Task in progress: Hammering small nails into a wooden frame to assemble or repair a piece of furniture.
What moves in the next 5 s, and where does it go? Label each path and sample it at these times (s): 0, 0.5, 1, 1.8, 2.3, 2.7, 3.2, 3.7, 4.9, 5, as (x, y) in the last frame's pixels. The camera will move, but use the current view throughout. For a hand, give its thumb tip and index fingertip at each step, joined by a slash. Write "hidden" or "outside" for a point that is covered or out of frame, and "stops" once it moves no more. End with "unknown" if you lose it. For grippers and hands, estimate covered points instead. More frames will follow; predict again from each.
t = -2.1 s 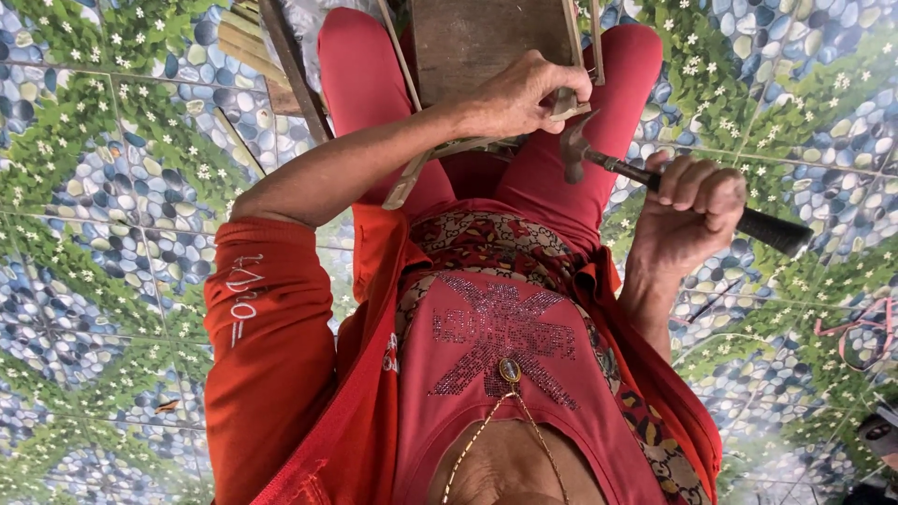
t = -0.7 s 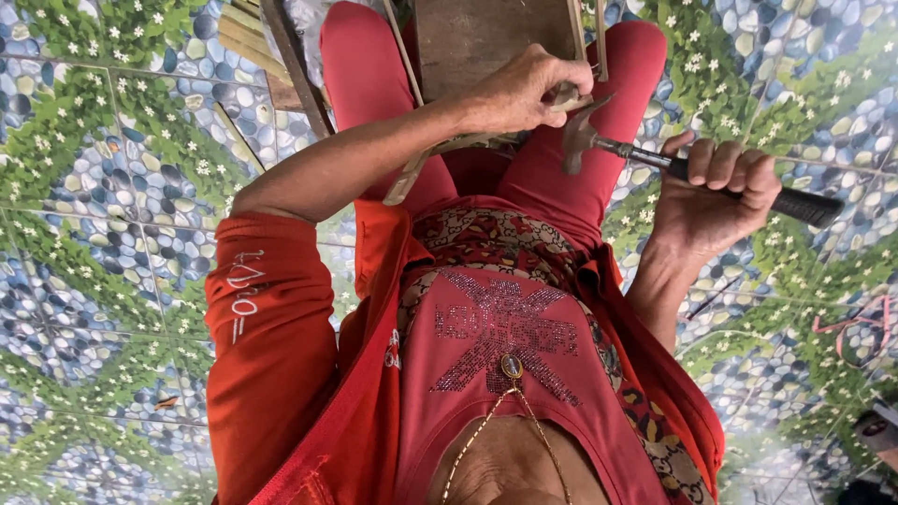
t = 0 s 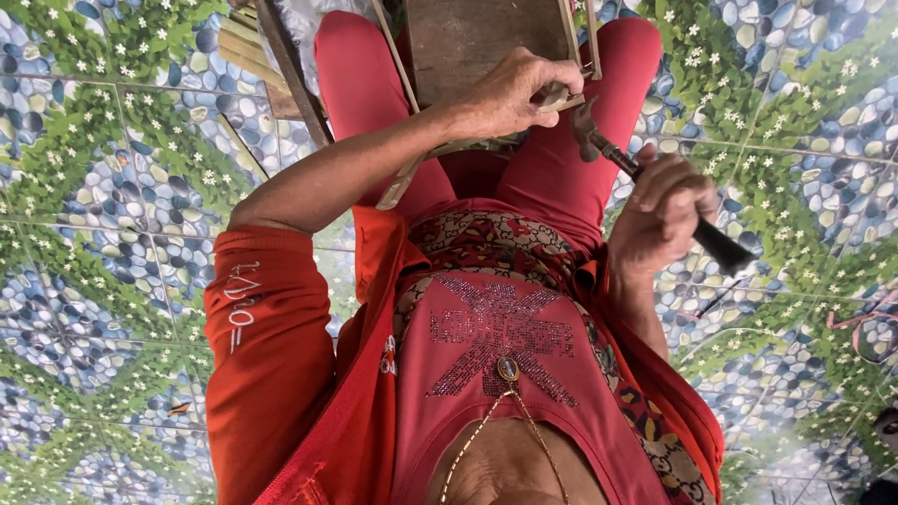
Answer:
claw hammer with black handle: (645, 180) (617, 187) (600, 178) (600, 189) (589, 211) (583, 222) (638, 175) (631, 158) (644, 140) (644, 141)
left hand: (559, 116)/(569, 104) (559, 115)/(571, 100) (557, 108)/(563, 96) (561, 101)/(560, 96) (554, 106)/(569, 91) (552, 110)/(570, 91) (548, 108)/(570, 89) (524, 108)/(572, 89) stops
right hand: (676, 194)/(667, 211) (618, 212)/(616, 226) (596, 208)/(597, 223) (581, 207)/(592, 209) (586, 237)/(578, 233) (609, 248)/(581, 250) (620, 199)/(628, 196) (624, 150)/(629, 146) (641, 128)/(642, 122) (644, 124)/(641, 122)

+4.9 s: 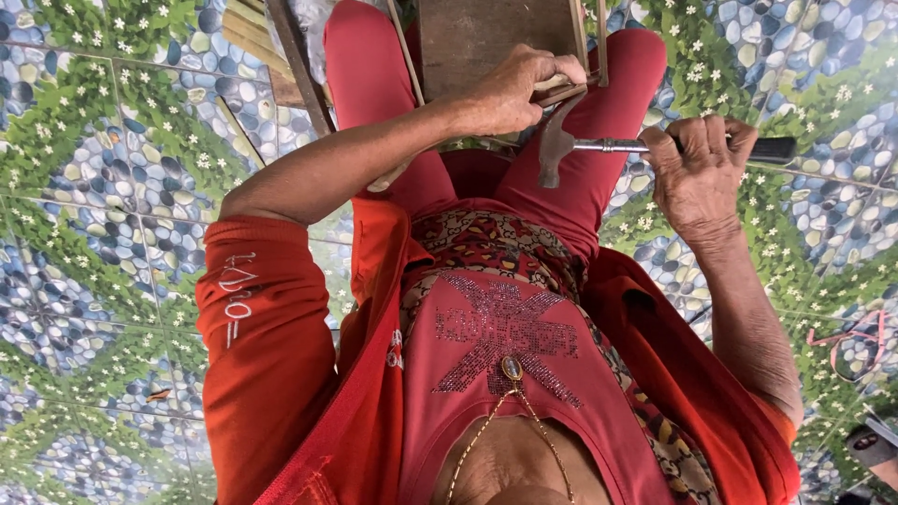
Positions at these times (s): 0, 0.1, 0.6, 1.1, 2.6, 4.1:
claw hammer with black handle: (651, 146) (651, 146) (648, 145) (648, 145) (638, 149) (668, 162)
frame of thin wooden slats: (560, 90) (560, 89) (561, 85) (563, 87) (568, 89) (570, 111)
left hand: (533, 106)/(579, 90) (533, 104)/(579, 89) (532, 104)/(579, 83) (531, 106)/(582, 83) (568, 107)/(564, 89) (563, 108)/(579, 91)
right hand: (649, 133)/(650, 128) (651, 130)/(649, 128) (650, 129)/(643, 122) (648, 130)/(644, 122) (641, 174)/(632, 176) (680, 187)/(667, 179)

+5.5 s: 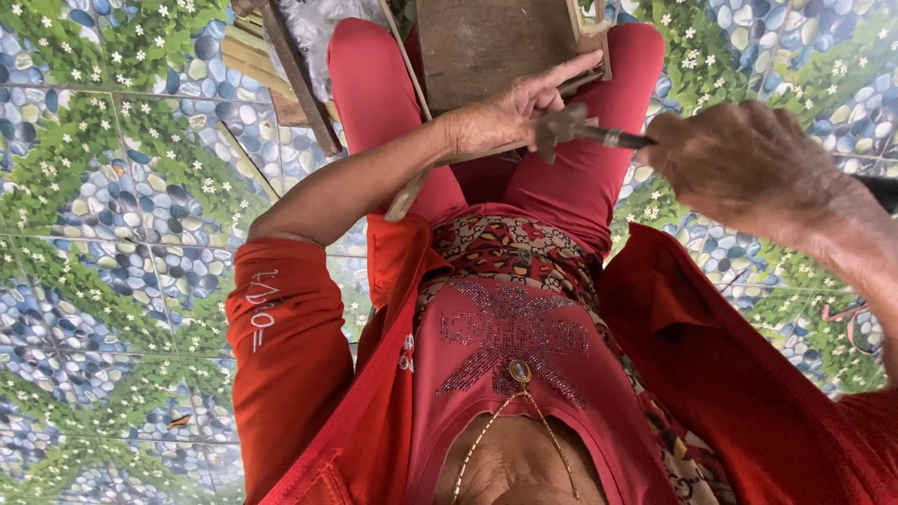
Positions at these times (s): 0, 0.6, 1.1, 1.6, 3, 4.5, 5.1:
claw hammer with black handle: (673, 149) (666, 149) (683, 136) (697, 147) (693, 161) (728, 136) (669, 130)
frame of thin wooden slats: (578, 87) (578, 107) (575, 88) (576, 110) (572, 97) (566, 91) (561, 91)
left hand: (553, 148)/(589, 55) (559, 136)/(588, 53) (564, 133)/(591, 62) (559, 128)/(583, 92) (556, 113)/(579, 79) (554, 107)/(577, 70) (547, 109)/(572, 71)
right hand: (660, 147)/(678, 155) (661, 142)/(666, 145) (668, 132)/(690, 141) (700, 163)/(700, 181) (687, 176)/(682, 144) (760, 107)/(735, 121) (734, 96)/(691, 117)

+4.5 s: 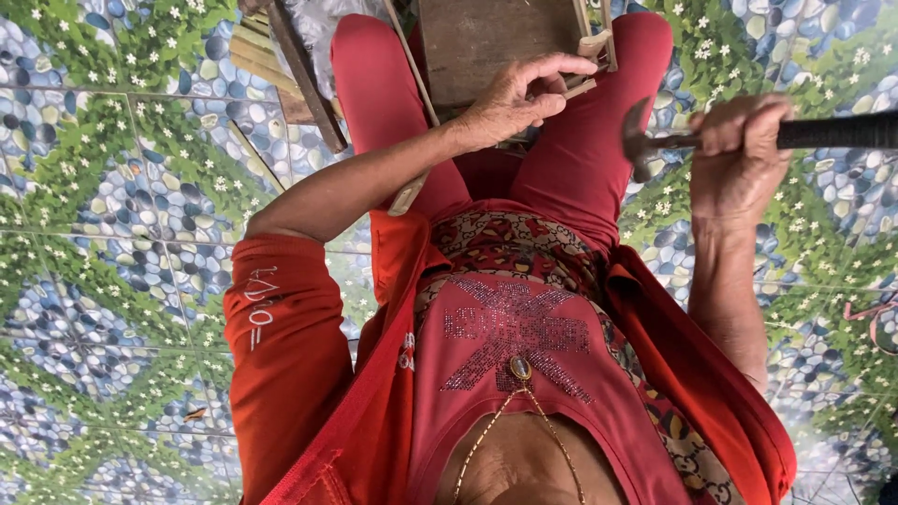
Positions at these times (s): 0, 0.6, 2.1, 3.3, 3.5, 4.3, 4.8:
claw hammer with black handle: (744, 137) (682, 131) (679, 138) (702, 129) (733, 120) (678, 154) (667, 154)
left hand: (564, 105)/(588, 67) (556, 106)/(583, 67) (556, 107)/(579, 60) (553, 105)/(574, 60) (553, 112)/(578, 71) (579, 77)/(572, 82) (579, 71)/(567, 79)
right hand: (778, 109)/(751, 122) (751, 97)/(706, 118) (749, 103)/(715, 143) (784, 95)/(748, 130) (841, 102)/(792, 145) (718, 123)/(691, 160) (689, 126)/(675, 159)

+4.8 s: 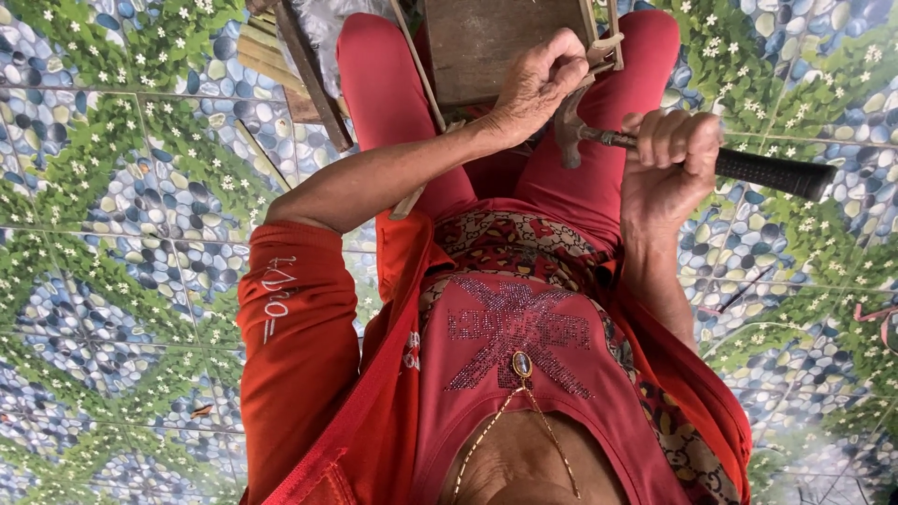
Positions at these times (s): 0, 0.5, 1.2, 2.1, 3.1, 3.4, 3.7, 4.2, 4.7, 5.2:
claw hammer with black handle: (676, 151) (680, 147) (674, 152) (685, 144) (685, 130) (687, 129) (695, 134) (689, 146) (695, 154) (676, 162)
left hand: (587, 66)/(575, 74) (581, 69)/(574, 74) (583, 68)/(576, 71) (573, 61)/(573, 67) (571, 83)/(568, 73) (583, 86)/(560, 92) (587, 94)/(579, 90) (587, 106)/(578, 97) (577, 111)/(573, 102) (566, 95)/(587, 73)
right hand: (699, 123)/(684, 156) (728, 121)/(696, 153) (698, 132)/(680, 159) (723, 119)/(701, 153) (765, 99)/(727, 146) (764, 98)/(730, 144) (757, 109)/(728, 146) (745, 131)/(689, 141) (749, 155)/(723, 168) (699, 151)/(679, 161)

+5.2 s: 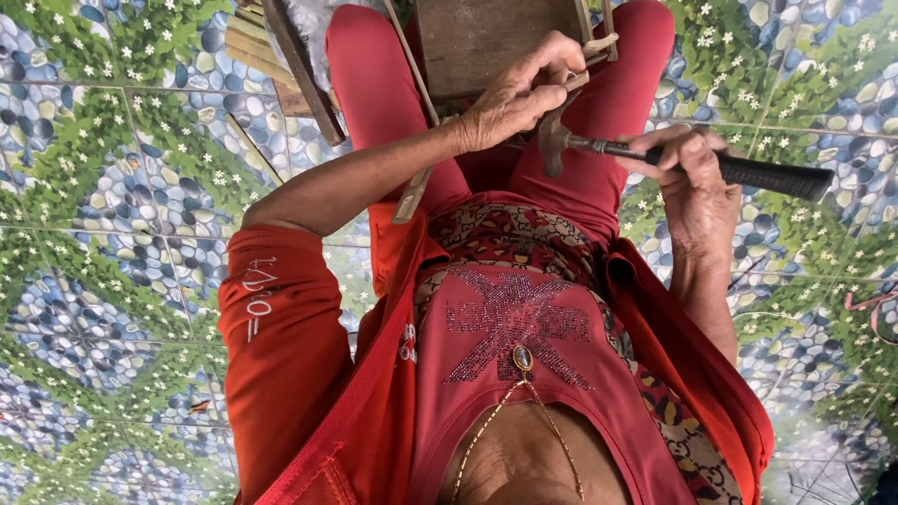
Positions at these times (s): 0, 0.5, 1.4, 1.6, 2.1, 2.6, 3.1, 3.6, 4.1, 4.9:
claw hammer with black handle: (671, 159) (678, 147) (722, 129) (713, 145) (686, 162) (691, 165) (696, 174) (645, 182) (608, 186) (600, 191)
left hand: (560, 91)/(581, 69) (563, 92)/(581, 79) (567, 92)/(577, 87) (574, 90)/(585, 85) (581, 92)/(596, 75) (580, 90)/(593, 73) (576, 92)/(589, 79) (576, 95)/(589, 80) (573, 98)/(587, 81) (588, 101)/(591, 82)
right hand: (694, 147)/(674, 158) (701, 131)/(683, 146) (781, 119)/(761, 136) (763, 138)/(746, 151) (695, 156)/(685, 172) (690, 162)/(683, 179) (693, 190)/(685, 196) (613, 195)/(621, 197) (573, 202)/(589, 204) (564, 210)/(581, 208)

